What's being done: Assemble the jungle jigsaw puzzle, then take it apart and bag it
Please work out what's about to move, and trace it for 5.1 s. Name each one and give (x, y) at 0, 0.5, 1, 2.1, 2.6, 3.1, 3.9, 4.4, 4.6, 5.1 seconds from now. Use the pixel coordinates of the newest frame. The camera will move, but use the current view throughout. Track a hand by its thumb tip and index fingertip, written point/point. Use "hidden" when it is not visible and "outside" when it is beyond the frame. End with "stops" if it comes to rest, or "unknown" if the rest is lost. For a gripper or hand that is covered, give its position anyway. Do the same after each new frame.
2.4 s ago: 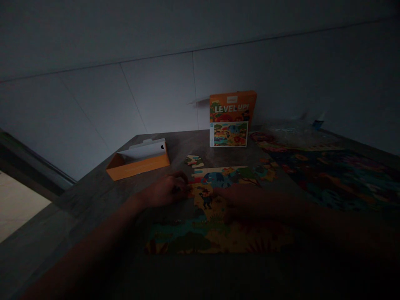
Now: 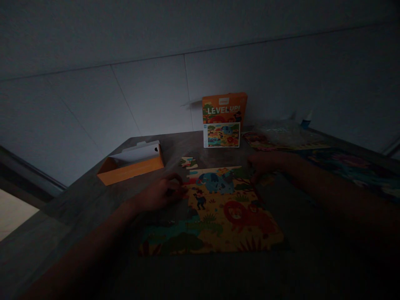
blue hippo puzzle piece: hidden hidden hidden hidden (240, 177) (237, 182) (232, 191) (232, 191) (232, 191) (228, 209)
teal and yellow puzzle piece: hidden hidden hidden (247, 176) (228, 179) (210, 181) stops
orange and teal puzzle piece: hidden hidden hidden hidden hidden hidden hidden hidden (214, 166) (208, 175)
right hand: (251, 186)/(252, 176) (253, 183)/(255, 176) (252, 179)/(253, 176) (246, 188)/(253, 182) (239, 187)/(238, 177) (214, 188)/(213, 180) unknown

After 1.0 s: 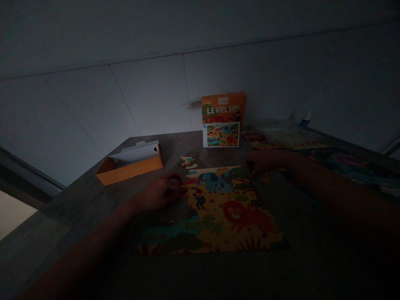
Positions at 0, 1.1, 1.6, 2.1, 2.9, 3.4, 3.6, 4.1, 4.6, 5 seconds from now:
blue hippo puzzle piece: hidden hidden (239, 177) (236, 182) (231, 191) (231, 191) (231, 191) (227, 209) (197, 217) (190, 217)
teal and yellow puzzle piece: hidden (247, 176) (227, 178) (209, 180) stops
orange and teal puzzle piece: hidden hidden hidden hidden hidden hidden (214, 166) (207, 175) stops
left hand: (182, 195)/(186, 196) (183, 195)/(185, 197) (182, 195)/(184, 197) (183, 195)/(185, 197) (182, 195)/(185, 197) (183, 195)/(185, 197) (183, 195)/(185, 197) (181, 195)/(186, 195) (190, 230)/(201, 201) (182, 227)/(188, 203)
right hand: (251, 179)/(252, 175) (246, 187)/(252, 182) (239, 186)/(237, 176) (213, 188)/(213, 180) unknown

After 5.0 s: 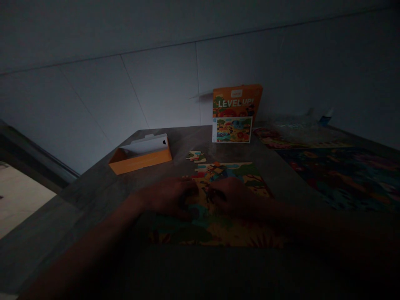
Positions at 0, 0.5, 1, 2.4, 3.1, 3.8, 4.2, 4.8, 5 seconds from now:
blue hippo puzzle piece: (199, 210) (188, 206) stops
left hand: (191, 219)/(197, 197) (183, 215)/(188, 196) (184, 212)/(187, 191) (184, 210)/(190, 193) (186, 210)/(191, 193) (185, 205)/(186, 197) (184, 205)/(185, 198) (187, 193)/(186, 197) (187, 192)/(188, 196)
right hand: (214, 197)/(213, 199) (216, 206)/(201, 206) (215, 206)/(200, 207) (214, 204)/(201, 204) (213, 204)/(202, 202) (214, 205)/(201, 199) (213, 204)/(202, 202) (213, 180)/(215, 165) (209, 183)/(211, 171)

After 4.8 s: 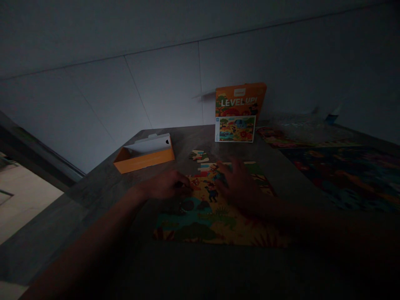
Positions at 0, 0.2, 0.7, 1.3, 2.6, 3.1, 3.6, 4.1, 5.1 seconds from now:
teal and yellow puzzle piece: (219, 177) (219, 177) (206, 192) (198, 202) (176, 205) stops
left hand: (190, 193)/(189, 197) (190, 191)/(191, 196) (189, 191)/(189, 194) (191, 190)/(188, 192) (175, 203)/(177, 196) (174, 197)/(173, 190) (179, 199)/(171, 191) (170, 191)/(177, 188) (175, 187)/(182, 178)
right hand: (216, 180)/(218, 165) (212, 183)/(214, 171) (208, 196)/(206, 187) (209, 211)/(201, 190) (207, 203)/(204, 197) stops

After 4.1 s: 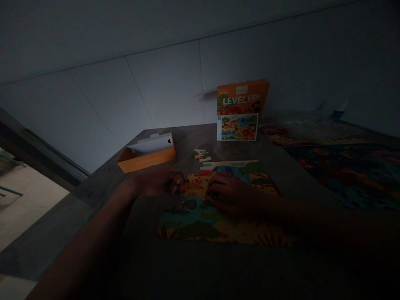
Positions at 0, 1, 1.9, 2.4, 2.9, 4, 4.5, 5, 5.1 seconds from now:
orange and teal puzzle piece: hidden hidden (228, 172) (222, 178) (199, 183) (177, 194) stops
left hand: (173, 190)/(180, 187) (177, 186)/(184, 177) (183, 186)/(186, 180) (184, 185)/(184, 178) (195, 189)/(196, 180) (179, 213)/(193, 189) (172, 212)/(185, 194) (176, 212)/(187, 193) (177, 211)/(188, 191)
right hand: (211, 201)/(208, 197) (211, 200)/(208, 197) (233, 174)/(226, 169) (227, 178)/(221, 175) (218, 189)/(211, 187) (213, 197)/(205, 193) stops

